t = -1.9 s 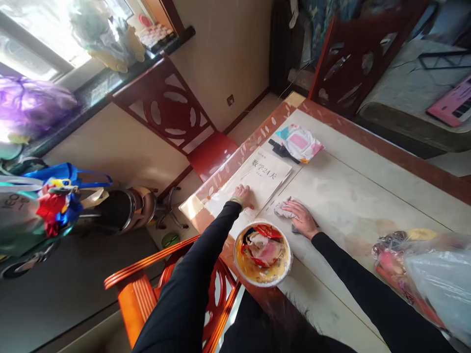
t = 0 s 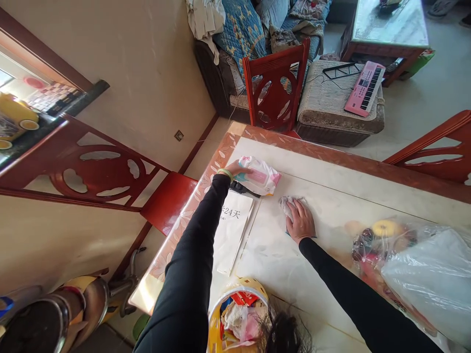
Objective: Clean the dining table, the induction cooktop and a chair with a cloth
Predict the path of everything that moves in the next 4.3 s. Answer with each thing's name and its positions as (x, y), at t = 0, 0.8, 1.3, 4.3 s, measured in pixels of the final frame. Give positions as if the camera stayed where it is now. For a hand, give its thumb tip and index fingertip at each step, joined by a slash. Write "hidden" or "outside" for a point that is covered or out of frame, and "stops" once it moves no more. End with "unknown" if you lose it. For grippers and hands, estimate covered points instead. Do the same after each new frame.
grey-white cleaning cloth: (291, 206) (272, 189) (283, 230) (283, 230)
pink and white wet wipes pack: (256, 176) (236, 206) (231, 229) hidden
left hand: (255, 170)/(249, 165) (226, 202)/(223, 187) (227, 227)/(227, 217) unknown
right hand: (288, 216)/(287, 201) (274, 200)/(267, 189) (258, 196)/(259, 189) unknown

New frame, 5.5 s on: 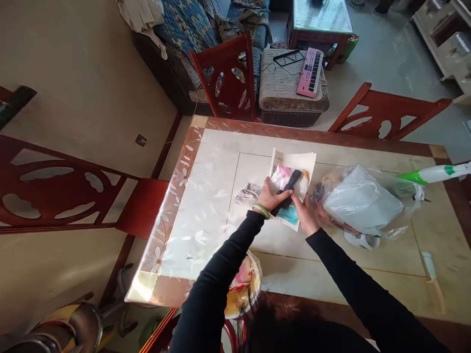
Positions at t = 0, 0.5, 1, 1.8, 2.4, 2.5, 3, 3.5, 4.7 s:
grey-white cleaning cloth: (249, 195) (249, 195) (249, 195) (243, 166) (241, 157) (250, 145) (216, 204) (223, 127) (246, 166)
pink and white wet wipes pack: (288, 192) (297, 191) (295, 188) (288, 208) stops
black folded selfie stick: (288, 189) (308, 187) (310, 189) (260, 201) stops
white book: (291, 184) (297, 186) (290, 196) stops
left hand: (290, 193)/(270, 178) (305, 193)/(277, 183) (290, 199)/(286, 187) (225, 232)/(218, 202) (214, 226)/(206, 198) (213, 227)/(206, 198) (212, 226)/(199, 200) (213, 227)/(203, 202) (210, 219)/(205, 211)
right hand: (290, 192)/(294, 192) (305, 192)/(311, 186) (296, 202)/(305, 187) (249, 173)/(245, 164) (243, 161)/(235, 156) (243, 152)/(238, 145) (227, 193)/(215, 198) (224, 134)/(222, 127) (248, 176)/(238, 169)

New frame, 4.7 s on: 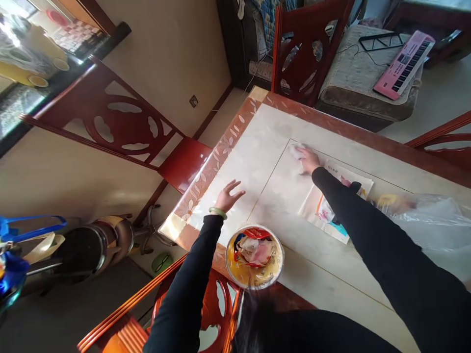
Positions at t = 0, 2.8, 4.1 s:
grey-white cleaning cloth: (299, 154) (196, 229) (215, 186)
yellow waste basket: (255, 257) (231, 274) (232, 273)
left hand: (247, 193)/(242, 184) (220, 294)/(215, 272) (220, 289)/(215, 270)
right hand: (295, 165)/(287, 154) (206, 221)/(197, 230) (225, 192)/(217, 188)

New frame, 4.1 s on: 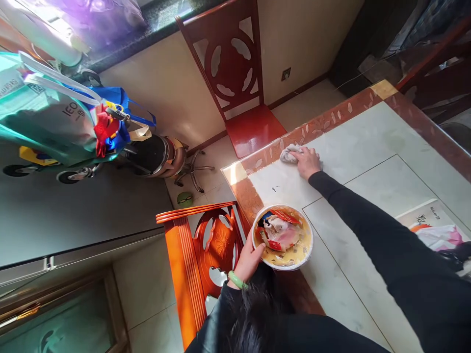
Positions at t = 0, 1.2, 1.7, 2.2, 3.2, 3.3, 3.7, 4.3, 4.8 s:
grey-white cleaning cloth: (291, 154) (265, 199) (293, 206) (301, 203) (319, 206) (314, 197) (309, 197) (308, 196) (317, 204)
yellow waste basket: (282, 237) hidden (284, 265) (285, 265) (285, 260) (284, 257) stops
right hand: (296, 165)/(289, 157) (274, 202)/(261, 201) (288, 202)/(287, 197) (310, 187)/(317, 193) (285, 199)/(276, 195) (281, 195)/(274, 193) (274, 188)/(276, 189) (274, 189)/(272, 191) (278, 191)/(278, 193)

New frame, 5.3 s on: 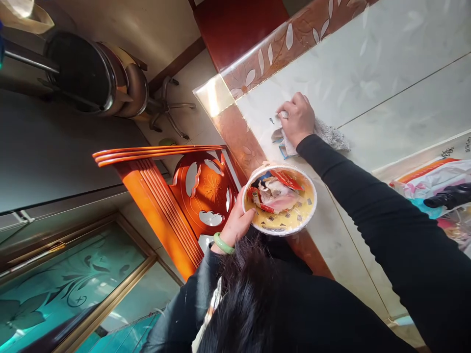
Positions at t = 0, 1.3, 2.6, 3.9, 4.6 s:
grey-white cleaning cloth: (322, 136) (322, 145) (314, 130) (317, 47) (324, 51)
right hand: (281, 118)/(280, 120) (274, 134)/(271, 137) (274, 119)/(271, 122) (311, 71)/(302, 56) (309, 57)/(305, 48)

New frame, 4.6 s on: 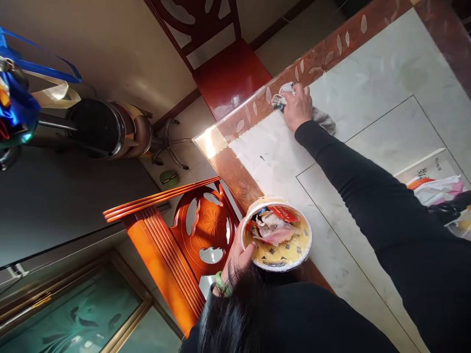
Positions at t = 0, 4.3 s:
grey-white cleaning cloth: (298, 104) (215, 158)
right hand: (287, 109)/(283, 102) (207, 158)/(199, 160)

